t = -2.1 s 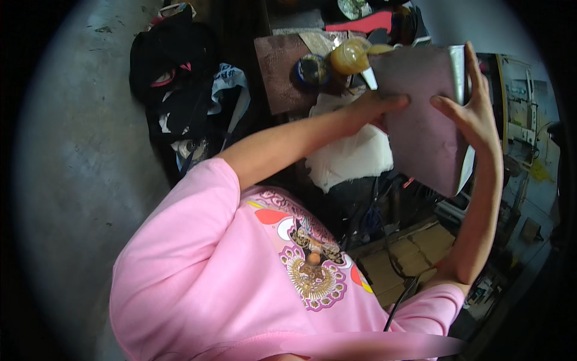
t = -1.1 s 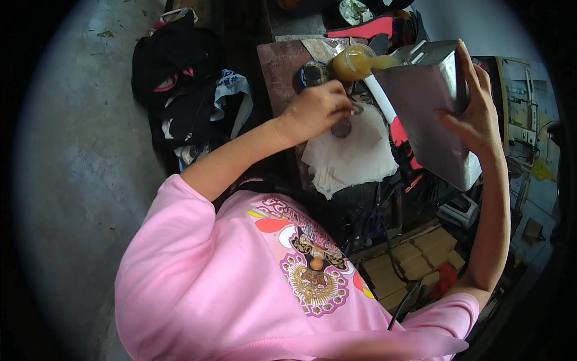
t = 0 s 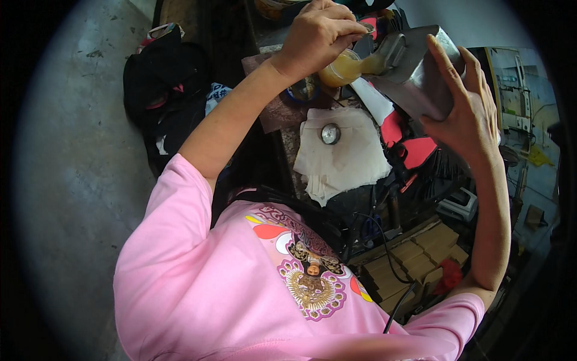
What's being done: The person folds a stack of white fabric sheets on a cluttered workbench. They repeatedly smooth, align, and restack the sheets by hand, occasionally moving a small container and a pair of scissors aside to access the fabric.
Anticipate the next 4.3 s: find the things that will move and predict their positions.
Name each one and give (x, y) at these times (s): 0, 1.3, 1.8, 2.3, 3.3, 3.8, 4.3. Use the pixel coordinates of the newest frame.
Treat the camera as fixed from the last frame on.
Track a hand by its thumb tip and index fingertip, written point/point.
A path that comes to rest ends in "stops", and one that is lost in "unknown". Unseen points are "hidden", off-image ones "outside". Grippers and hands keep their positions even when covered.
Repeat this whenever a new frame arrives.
large rectangular metal can: (424, 79) (435, 122) (428, 132) (436, 165) (445, 221) (446, 237) (445, 220)
small round inner can plug: (366, 29) (356, 42) (332, 59) (420, 120) (459, 186) hidden hidden
left hand: (361, 35)/(364, 30) (348, 52)/(356, 48) (321, 63)/(331, 63) (410, 122)/(418, 115) (388, 175)/(418, 157) (312, 171)/(338, 161) (316, 177)/(335, 156)
right hand: (441, 113)/(427, 40) (435, 139)/(483, 85) (425, 156)/(482, 108) (420, 188)/(484, 160) (430, 234)/(479, 246) (443, 235)/(469, 261) (438, 216)/(458, 250)

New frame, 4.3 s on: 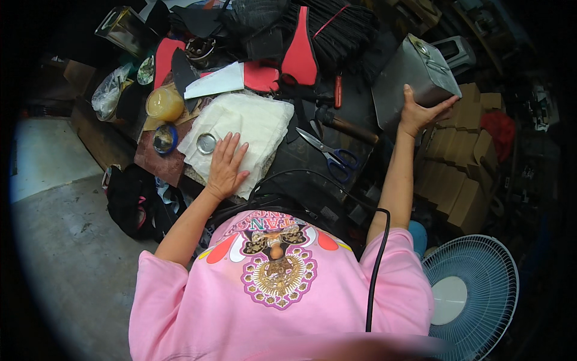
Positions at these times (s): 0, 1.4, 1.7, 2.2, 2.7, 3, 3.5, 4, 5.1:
large rectangular metal can: (411, 81) (403, 53) (410, 54) (408, 57) (395, 57) stops
round metal screw cap: (206, 143) (206, 143) (206, 143) (206, 143) (208, 143) (221, 116) (419, 13) (419, 25) hidden
left hand: (250, 172)/(246, 143) (262, 166)/(260, 138) (262, 167)/(260, 143) (228, 171)/(224, 154) (226, 150)/(198, 135) (234, 149)/(204, 131) (235, 155)/(221, 137) (236, 156)/(223, 139) (261, 144)/(262, 121)
right hand: (403, 85)/(457, 96) (419, 44)/(461, 43) (411, 27)/(421, 23) (404, 27)/(415, 22) (222, 129)/(223, 118) (233, 101)/(234, 93) (429, 14)/(437, 15) (423, 24)/(430, 21) (356, 171)/(357, 155)

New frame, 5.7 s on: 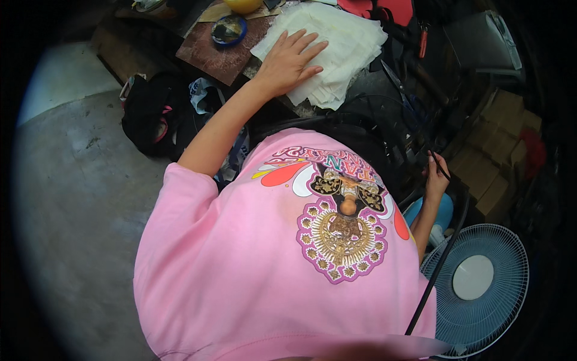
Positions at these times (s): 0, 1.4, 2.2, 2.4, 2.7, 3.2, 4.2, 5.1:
left hand: (320, 69)/(327, 42) (334, 67)/(332, 39) unknown
right hand: (430, 156)/(429, 150) (337, 57)/(338, 52) (435, 144)/(442, 139) (394, 181)/(396, 178) (389, 189)/(389, 187) (368, 67)/(358, 42) (355, 59)/(341, 40) (354, 56)/(339, 38)

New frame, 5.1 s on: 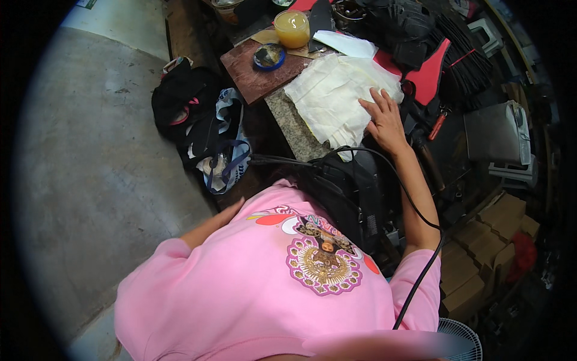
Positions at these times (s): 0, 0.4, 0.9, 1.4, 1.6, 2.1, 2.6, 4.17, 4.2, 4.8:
left hand: (240, 195)/(255, 205) (237, 181)/(255, 194) (191, 192)/(211, 220) (212, 180)/(209, 202) (221, 173)/(213, 190) (345, 105)/(360, 88) unknown
right hand: (368, 121)/(360, 101) (368, 120)/(360, 100) (367, 119)/(359, 99) (366, 117)/(359, 97) (365, 116)/(357, 97) (368, 121)/(365, 96) (434, 211)/(431, 208) (367, 124)/(361, 97) (367, 124)/(361, 97) (370, 118)/(367, 90)

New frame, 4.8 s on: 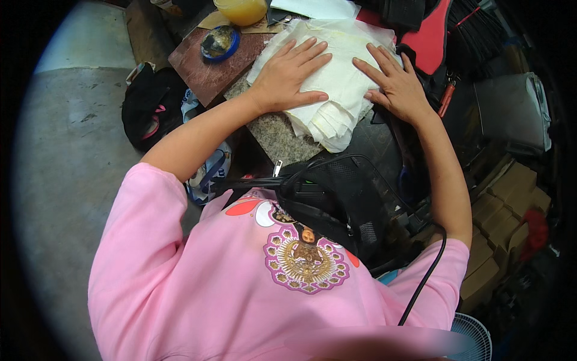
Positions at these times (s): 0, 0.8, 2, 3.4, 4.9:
left hand: (325, 96)/(330, 54) (326, 90)/(331, 56) (317, 67)/(316, 84) (333, 84)/(339, 55) (351, 60)/(357, 41)
right hand: (363, 95)/(355, 61) (375, 94)/(356, 61) (362, 102)/(324, 82) outside (368, 96)/(368, 62)

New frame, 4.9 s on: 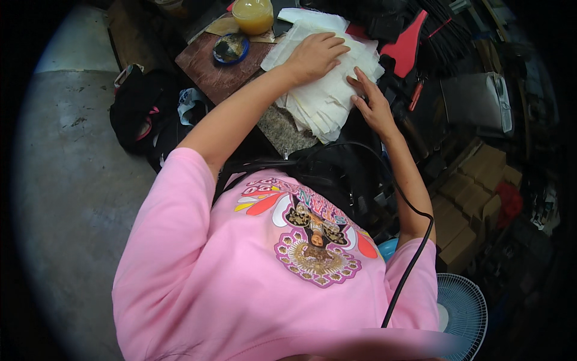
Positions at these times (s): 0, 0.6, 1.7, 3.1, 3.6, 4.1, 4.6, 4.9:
left hand: (341, 66)/(346, 49) (337, 65)/(341, 50) (336, 57)/(339, 45) (329, 55)/(335, 45) (329, 55)/(335, 45) (329, 54)/(335, 43) (327, 57)/(327, 50) (316, 61)/(309, 50)
right hand: (354, 97)/(355, 69) (349, 64)/(355, 50) (328, 119)/(319, 100) (345, 69)/(360, 57) (334, 123)/(325, 102) (339, 126)/(336, 114) (382, 117)/(371, 114) (414, 143)/(401, 136)

